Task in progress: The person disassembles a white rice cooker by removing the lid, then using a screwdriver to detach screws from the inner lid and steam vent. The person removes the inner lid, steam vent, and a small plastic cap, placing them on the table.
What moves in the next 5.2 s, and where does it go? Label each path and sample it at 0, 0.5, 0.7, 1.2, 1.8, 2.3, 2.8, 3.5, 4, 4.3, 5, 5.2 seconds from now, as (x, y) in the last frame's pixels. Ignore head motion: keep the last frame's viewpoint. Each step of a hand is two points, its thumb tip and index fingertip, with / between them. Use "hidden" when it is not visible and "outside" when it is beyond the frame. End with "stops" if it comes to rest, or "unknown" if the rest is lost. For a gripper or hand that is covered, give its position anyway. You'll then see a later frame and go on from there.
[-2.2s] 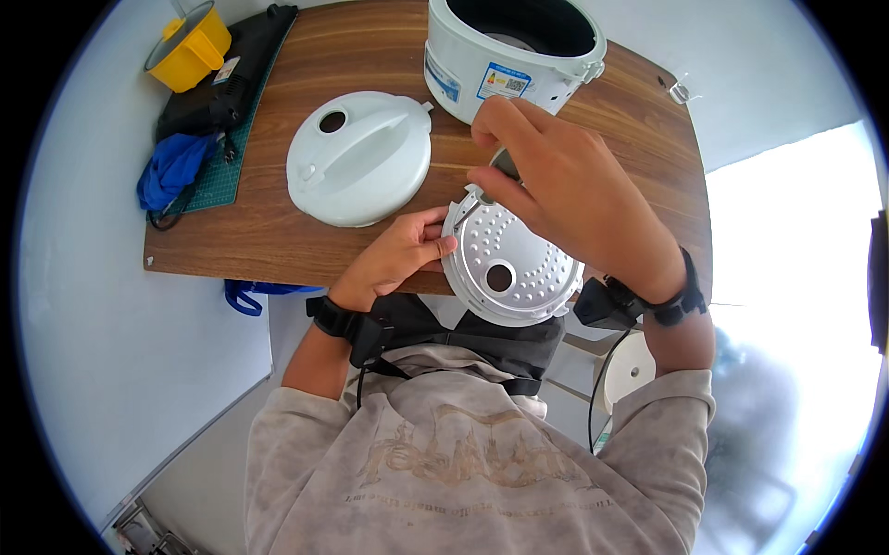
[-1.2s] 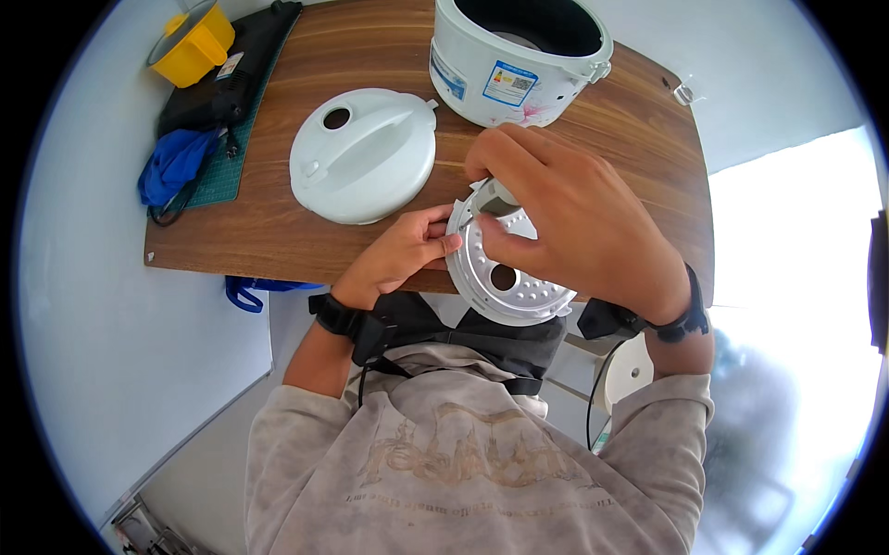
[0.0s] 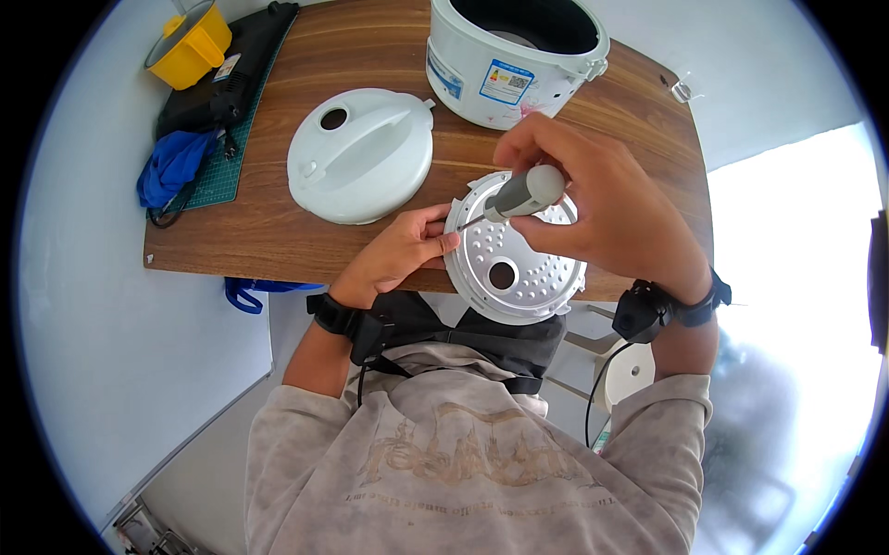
gray-handled screwdriver: (511, 198) (543, 173) (585, 156) (627, 150) (630, 163) (625, 180) (645, 190) (606, 205) (569, 207) (556, 208) (572, 205) (587, 205)
small metal screw: (458, 229) (468, 225) (499, 196) (549, 144) (559, 153) (570, 139) (592, 146) (516, 159) (463, 167) (449, 177) hidden hidden
left hand: (464, 235)/(471, 212) (464, 235)/(470, 211) (464, 234)/(468, 211) (462, 233)/(461, 207) (460, 236)/(459, 207) (458, 237)/(457, 208) (458, 240)/(456, 208) (455, 224)/(452, 192) (462, 188)/(456, 162) (452, 190)/(447, 173) (450, 171)/(447, 163) (456, 159)/(451, 154)
right hand: (519, 211)/(514, 160) (551, 188)/(546, 141) (598, 157)/(603, 124) (653, 138)/(652, 147) (654, 154)/(653, 163) (638, 197)/(652, 189) (656, 209)/(670, 202) (628, 223)/(641, 212) (596, 228)/(612, 213) (583, 226)/(600, 211) (599, 225)/(614, 210) (613, 226)/(628, 213)

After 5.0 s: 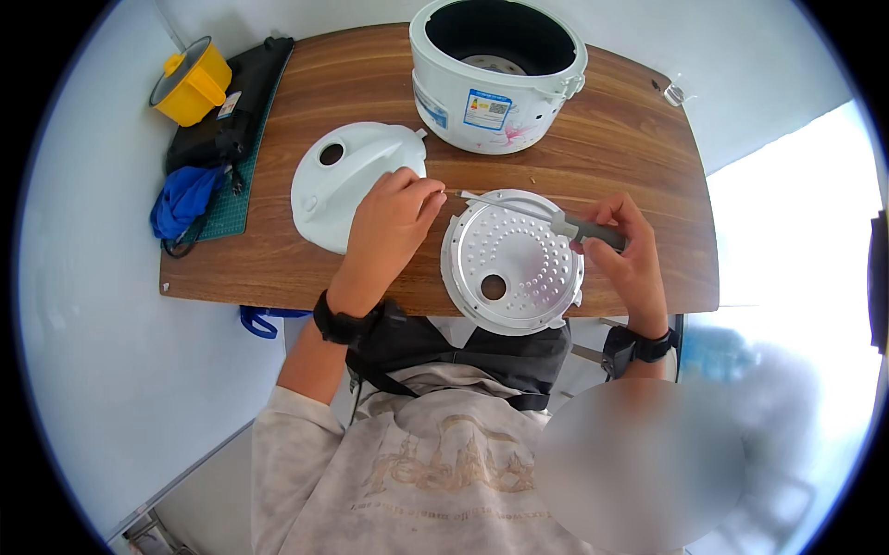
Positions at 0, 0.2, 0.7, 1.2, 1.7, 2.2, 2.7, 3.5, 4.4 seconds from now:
gray-handled screwdriver: (560, 223) (576, 222) (590, 225) (593, 226) (593, 223) (576, 172) (553, 157) (543, 154) (643, 257)
left hand: (441, 199)/(438, 192) (449, 186)/(444, 182) (435, 187)/(434, 193) (438, 184)/(431, 187) (451, 184)/(450, 178) (485, 221)/(478, 193) stops
right hand: (588, 241)/(602, 224) (602, 241)/(616, 225) (616, 244)/(630, 229) (619, 243)/(632, 231) (617, 236)/(631, 224) (587, 176)/(599, 150) (565, 162)/(570, 132) (538, 161)/(556, 129) (653, 258)/(671, 232)

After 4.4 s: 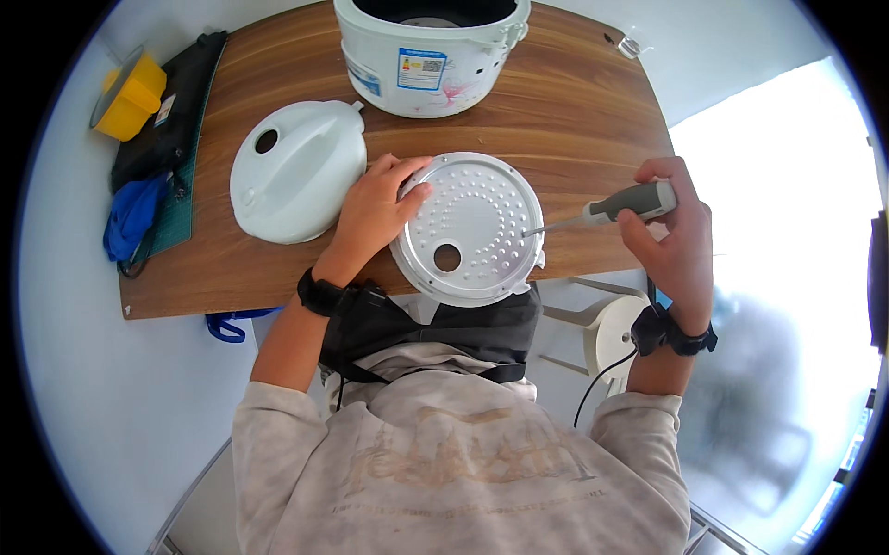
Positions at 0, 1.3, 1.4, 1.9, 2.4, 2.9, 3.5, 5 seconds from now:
dimpled metal inner lid with white rim: (468, 229) (467, 230) (467, 230) (468, 230) (468, 232) (485, 220) (521, 239) (457, 226)
gray-handled screwdriver: (608, 210) (507, 127) (504, 126) (601, 137) (673, 216) (689, 245) (605, 237) (550, 200)
left hand: (428, 188)/(426, 163) (423, 189)/(419, 165) (424, 189)/(419, 165) (426, 215)/(423, 188) (445, 309)/(462, 285) (459, 276)/(470, 256) (446, 272)/(443, 233) (383, 226)/(384, 226)
right hand: (620, 210)/(638, 181) (513, 132)/(532, 103) (513, 131)/(530, 103) (609, 132)/(634, 122) (689, 188)/(681, 184) (676, 224)/(680, 224) (572, 219)/(588, 179) (536, 211)/(540, 204)

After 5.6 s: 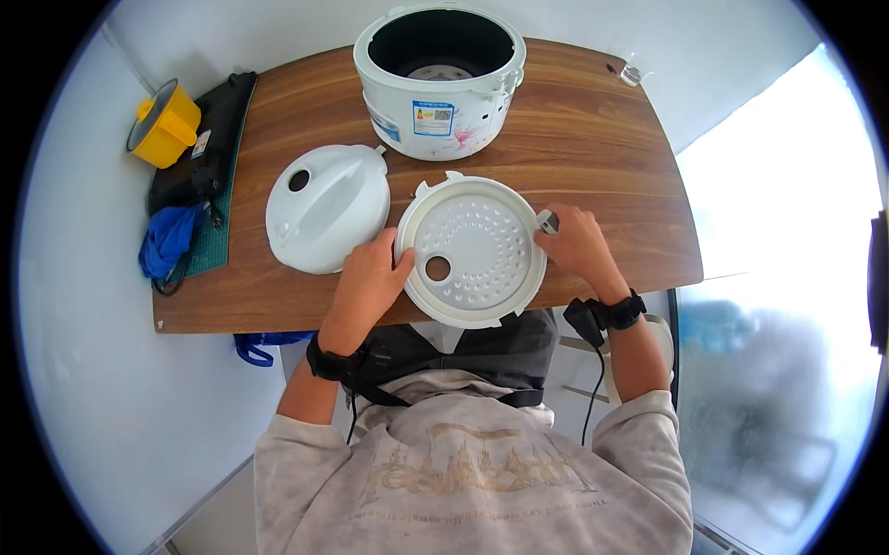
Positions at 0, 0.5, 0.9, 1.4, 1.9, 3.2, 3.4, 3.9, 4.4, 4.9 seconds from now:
dimpled metal inner lid with white rim: (471, 251) (470, 254) (471, 254) (469, 250) (469, 252) (470, 254) (469, 253) (469, 253) (477, 244) (490, 246)
gray-handled screwdriver: (549, 221) (545, 224) (535, 205) (534, 203) (493, 193) (493, 190) (498, 191) (539, 212) (574, 202) (606, 271)
left hand: (412, 254)/(396, 248) (416, 245)/(399, 226) (427, 227)/(418, 212) (415, 224)/(413, 214) (416, 226)/(412, 215) (418, 226)/(416, 209) (419, 229)/(414, 205) (413, 224)/(410, 193) (417, 225)/(410, 178) (403, 274)/(430, 262)
right hand: (539, 232)/(543, 226) (536, 233)/(541, 221) (498, 209)/(502, 196) (501, 201)/(500, 198) (494, 205)/(482, 179) (486, 203)/(490, 187) (489, 204)/(492, 186) (529, 222)/(535, 208) (548, 217)/(550, 208) (580, 277)/(571, 254)

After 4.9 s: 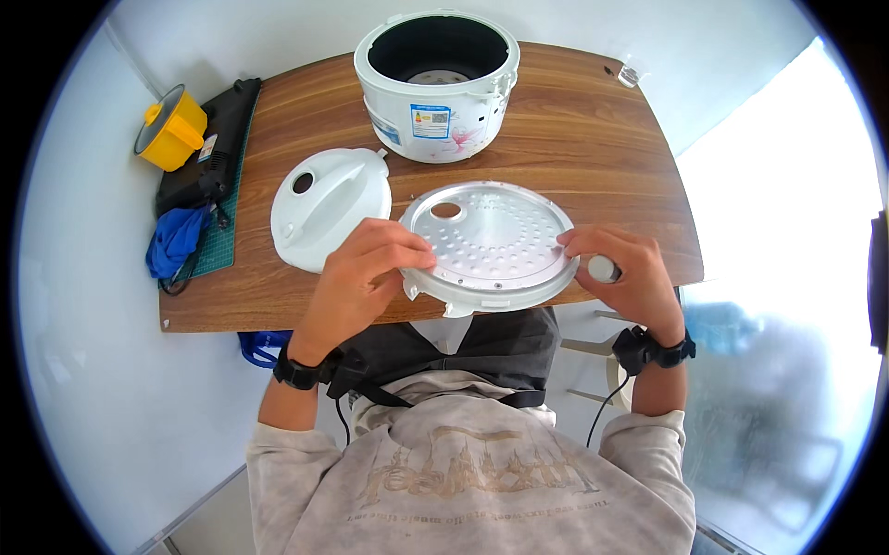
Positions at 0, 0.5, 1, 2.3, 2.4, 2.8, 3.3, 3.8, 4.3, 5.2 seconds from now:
gray-handled screwdriver: (604, 269) (571, 300) (568, 292) (574, 294) (573, 294) (552, 308) (542, 311) stops
left hand: (403, 273)/(428, 261) (415, 276)/(432, 271) (414, 267)/(432, 263) (405, 201)/(403, 199) (407, 200)/(404, 198) (432, 232)/(429, 228) (453, 284)/(452, 277) (467, 312)/(471, 304) stops
right hand: (578, 276)/(569, 253) (568, 304)/(548, 287) (541, 295)/(532, 281) (554, 293)/(535, 271) (556, 293)/(536, 271) (541, 316)/(509, 292) (529, 324)/(502, 302) (524, 321)/(509, 303) stops

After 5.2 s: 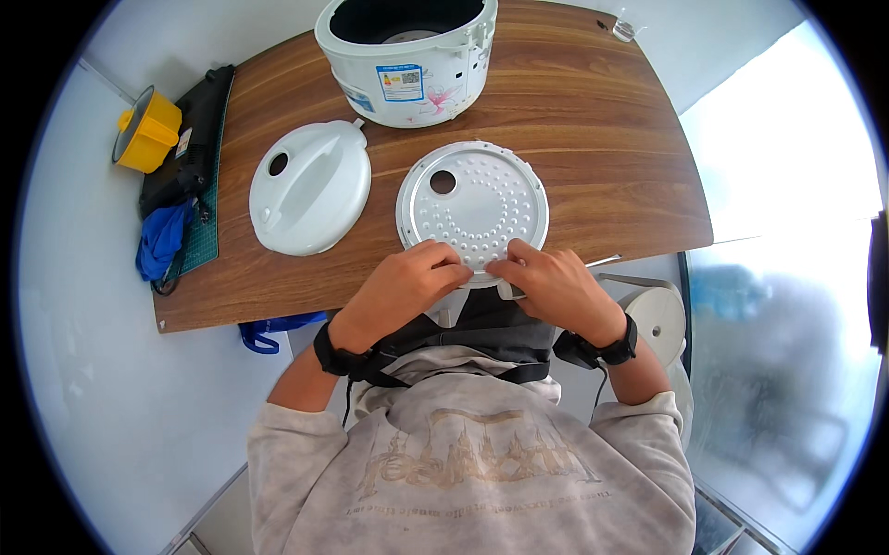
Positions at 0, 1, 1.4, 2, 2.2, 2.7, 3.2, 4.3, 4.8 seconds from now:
gray-handled screwdriver: (540, 280) (515, 274) (515, 271) (504, 265) (502, 265) (502, 262) (502, 260) (502, 262) (623, 276)
left hand: (457, 287)/(465, 276) (456, 255)/(474, 264) (447, 283)/(456, 265) (447, 265)/(447, 256) (449, 265)/(449, 257) (450, 265)/(450, 255) (452, 264)/(451, 255) (465, 271)/(465, 265) (467, 268)/(469, 261)
right hand: (522, 288)/(504, 272) (499, 285)/(473, 263) (491, 280)/(483, 259) (482, 278)/(476, 258) (484, 277)/(475, 259) (490, 274)/(475, 258) (490, 272)/(477, 257) (485, 271)/(479, 252) (624, 244)/(632, 245)

